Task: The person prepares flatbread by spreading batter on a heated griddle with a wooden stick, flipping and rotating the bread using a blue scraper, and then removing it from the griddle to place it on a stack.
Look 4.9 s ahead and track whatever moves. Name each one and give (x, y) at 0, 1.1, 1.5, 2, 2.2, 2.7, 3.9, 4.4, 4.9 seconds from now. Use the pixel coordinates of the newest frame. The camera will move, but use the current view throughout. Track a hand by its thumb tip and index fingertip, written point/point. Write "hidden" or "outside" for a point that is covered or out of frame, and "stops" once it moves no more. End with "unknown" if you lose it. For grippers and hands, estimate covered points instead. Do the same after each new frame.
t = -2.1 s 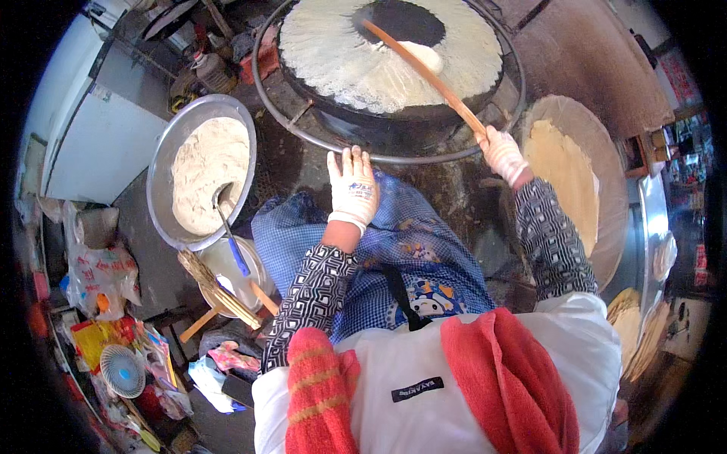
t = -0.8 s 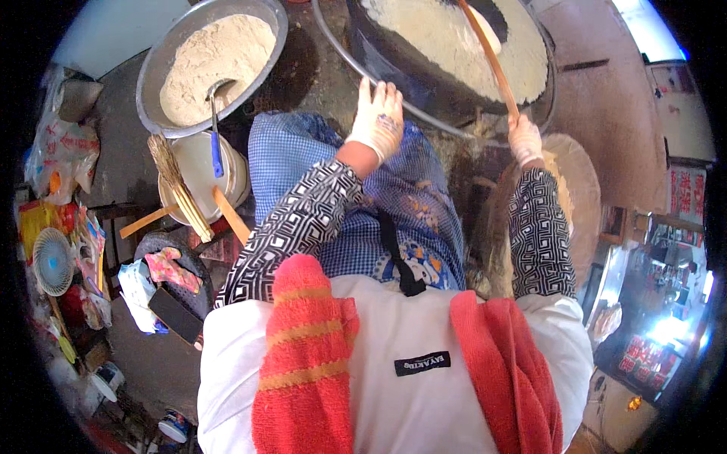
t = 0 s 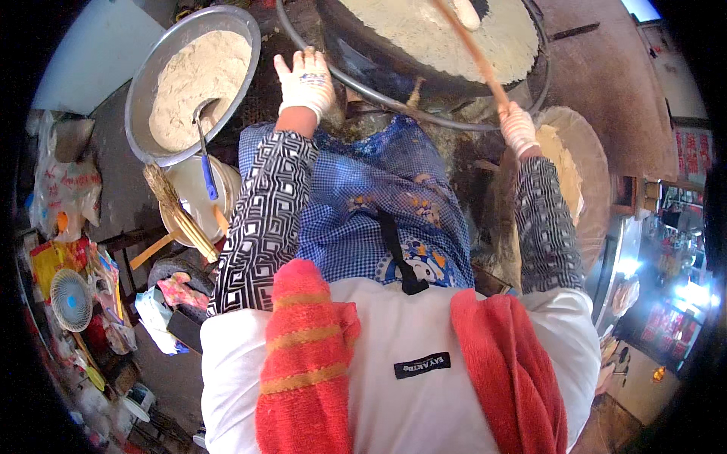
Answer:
thin wooden spreading stick: (474, 50) (490, 41) (493, 39) (492, 47) (479, 39) (496, 48) (494, 46) (497, 48) (472, 69)
round rotating griddle with metal ring: (426, 34) (456, 16) (453, 11) (460, 9) (457, 9) (447, 2) (428, 3) (443, 7) (459, 18)
left hand: (323, 81)/(315, 52) (347, 107)/(340, 76) (322, 72)/(311, 48) (358, 120)/(353, 87) (335, 100)/(329, 71) (366, 79)/(360, 56) (373, 100)/(368, 73) (356, 109)/(350, 78) (391, 111)/(390, 85)
right hand: (501, 104)/(509, 112) (510, 101)/(514, 107) (514, 105)/(518, 109) (518, 113)/(524, 119) (519, 111)/(525, 115) (520, 114)/(525, 121) (522, 114)/(529, 119) (522, 119)/(524, 127) (510, 135)/(516, 140)

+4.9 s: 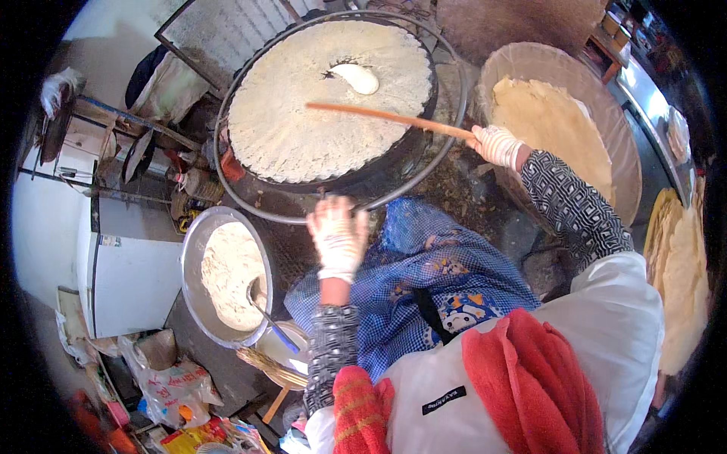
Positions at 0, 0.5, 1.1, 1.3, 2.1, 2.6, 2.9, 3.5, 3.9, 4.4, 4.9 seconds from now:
thin wooden spreading stick: (394, 118) (409, 93) (372, 106) (400, 121) (382, 109) (359, 126) (341, 138) (346, 159) (353, 144) (348, 153) (346, 107)
metal ladle with blue handle: (267, 317) (267, 317) (267, 317) (267, 317) (258, 309) (263, 325) (224, 299) (297, 139) (260, 181) (249, 289) (261, 303)
left hand: (363, 216)/(344, 199) (333, 227)/(326, 223) (277, 221)/(278, 220) (290, 222)/(289, 222) (298, 303)/(273, 300) (289, 339)/(267, 334) (266, 320)/(244, 315) (329, 163)/(303, 149) (257, 199)/(261, 205) (255, 313)/(259, 311) (262, 309)/(241, 305)
right hand: (469, 136)/(479, 133) (482, 116)/(491, 117) (434, 180)/(430, 164) (441, 181)/(438, 171) (403, 151)/(400, 142) (390, 161)/(382, 153) (371, 190)/(366, 181) (380, 212)/(372, 203) (415, 213)/(406, 199) (424, 190)/(408, 185) (393, 149)/(389, 137)

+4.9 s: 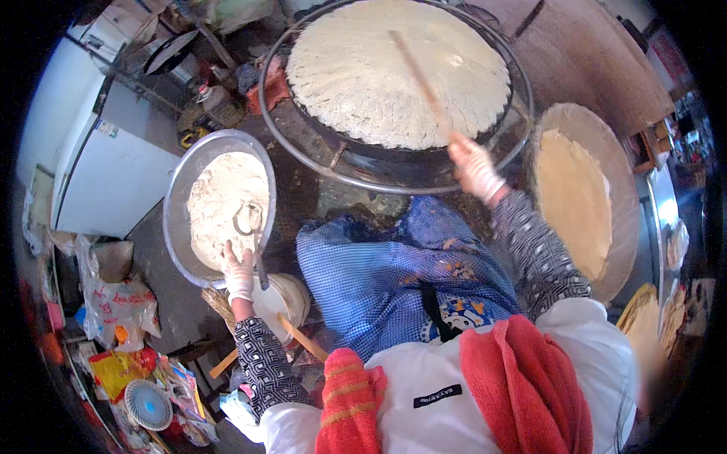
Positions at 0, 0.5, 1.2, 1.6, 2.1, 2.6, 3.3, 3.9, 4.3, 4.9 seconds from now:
thin wooden spreading stick: (425, 89) (439, 103) (481, 93) (391, 114) (478, 87) (368, 135) (486, 56) (420, 139) (452, 101) (274, 298)
left hand: (250, 251)/(228, 240) (338, 185)/(333, 174) (369, 210)/(367, 173) (366, 191)/(358, 187) (370, 201)/(366, 187) (415, 197)/(418, 180) (291, 183)/(293, 181) (413, 203)/(407, 194) (354, 306)/(339, 289) (310, 376)/(298, 363)
right hand: (452, 146)/(450, 133) (452, 153)/(454, 134) (484, 149)/(485, 139) (428, 167)/(422, 155) (487, 146)/(484, 133) (426, 182)/(418, 167) (501, 99)/(501, 93) (465, 215)/(463, 196) (469, 171)/(474, 138) (338, 317)/(338, 306)

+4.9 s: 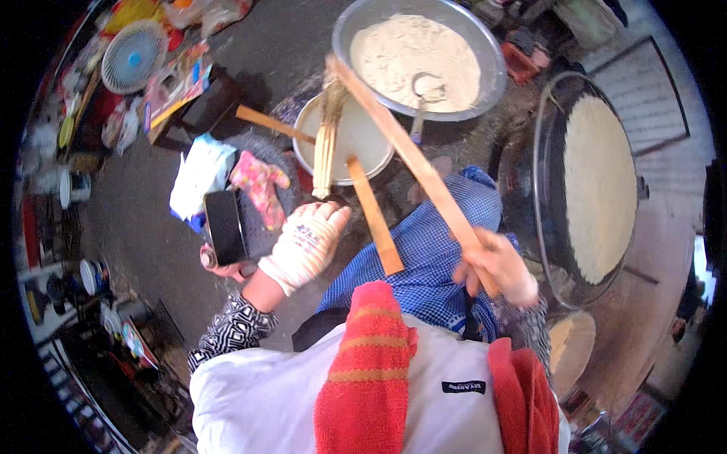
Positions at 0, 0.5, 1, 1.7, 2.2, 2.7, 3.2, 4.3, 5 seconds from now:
thin wooden spreading stick: (413, 159) (406, 180) (430, 152) stops
wide wooden smoothing slat: (374, 216) (402, 200) (461, 251) (558, 285) (567, 240) (568, 236) (575, 280) (603, 310) (578, 314)
round rotating griddle with metal ring: (591, 188) (591, 188) (591, 188) (591, 188) (591, 188) (591, 188) (591, 188) (580, 190) (576, 186)
left hand: (337, 237)/(348, 215) (423, 225)/(427, 209) (466, 285)/(488, 272) (542, 272)/(571, 254) (548, 237)/(583, 210) (557, 217)/(579, 199) (555, 280)/(588, 260) (515, 221)/(518, 207) (565, 306)/(591, 294)
right hand: (466, 247)/(455, 235) (447, 227)/(442, 208) (495, 339)/(500, 329) (507, 342)/(504, 327) (493, 311)/(511, 300) (524, 293)/(524, 279) (489, 338)/(505, 333) (557, 327)/(563, 325) (499, 350)/(505, 345)

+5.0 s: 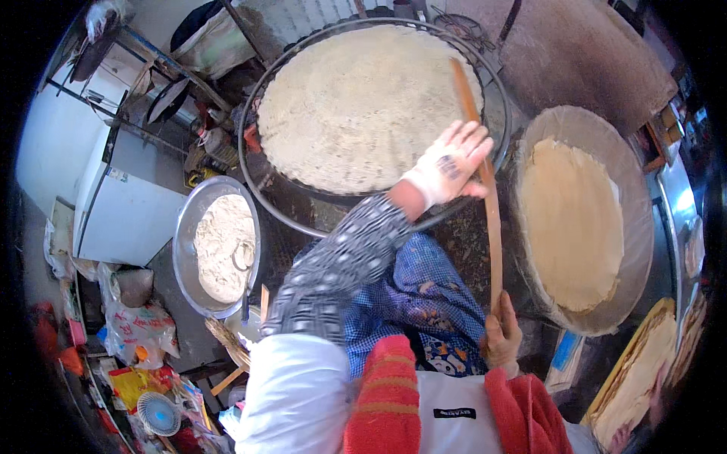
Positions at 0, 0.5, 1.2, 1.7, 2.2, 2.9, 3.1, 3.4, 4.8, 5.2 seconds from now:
wide wooden smoothing slat: (488, 187) (356, 172) (388, 234) (459, 176) (333, 167) (441, 157) (388, 148) (325, 199) (277, 350) (277, 350)
left hand: (478, 198)/(479, 146) (336, 160)/(323, 128) (398, 242)/(373, 193) (448, 167)/(445, 122) (311, 157)/(296, 127) (429, 149)/(422, 111) (373, 138)/(356, 108) (306, 192)/(289, 163) (264, 438)/(266, 422) (378, 448)/(410, 423)
right hand: (486, 314)/(497, 292) (394, 237)/(392, 217) (455, 333)/(457, 306) (476, 272)/(481, 252) (367, 222)/(368, 205) (456, 248)/(459, 230) (432, 210)/(426, 197) (391, 258)/(387, 231) (317, 332)/(312, 316) (555, 323)/(562, 321)

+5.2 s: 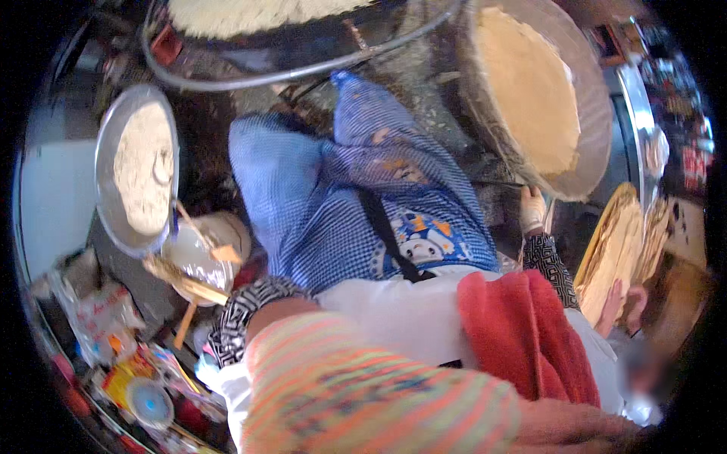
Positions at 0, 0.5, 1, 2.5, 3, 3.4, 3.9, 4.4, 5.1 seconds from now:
blue scraper: (547, 208) (547, 208) (546, 206) (310, 9) (314, 11) (290, 13) (263, 6) (246, 6) outside
round rotating griddle with metal ring: (284, 17) (284, 17) (284, 17) (284, 17) (284, 17) (284, 17) (284, 17) outside outside
large thin round flatbread: (264, 11) (264, 11) (264, 11) (264, 11) outside outside outside outside outside
left hand: (402, 359)/(442, 295) (583, 425)/(615, 364) (478, 393)/(526, 336) (401, 107)/(387, 99) (276, 138)/(246, 119) (270, 136)/(242, 117) (187, 107)/(158, 96) (200, 93)/(197, 89) (240, 104)/(220, 79)
right hand: (527, 186)/(532, 186) (512, 214)/(540, 214) (531, 211)/(542, 216) (341, 17)/(340, 15) (342, 8)/(343, 7) (322, 7)/(325, 4) (303, 2)/outside (295, 5)/(280, 4) outside

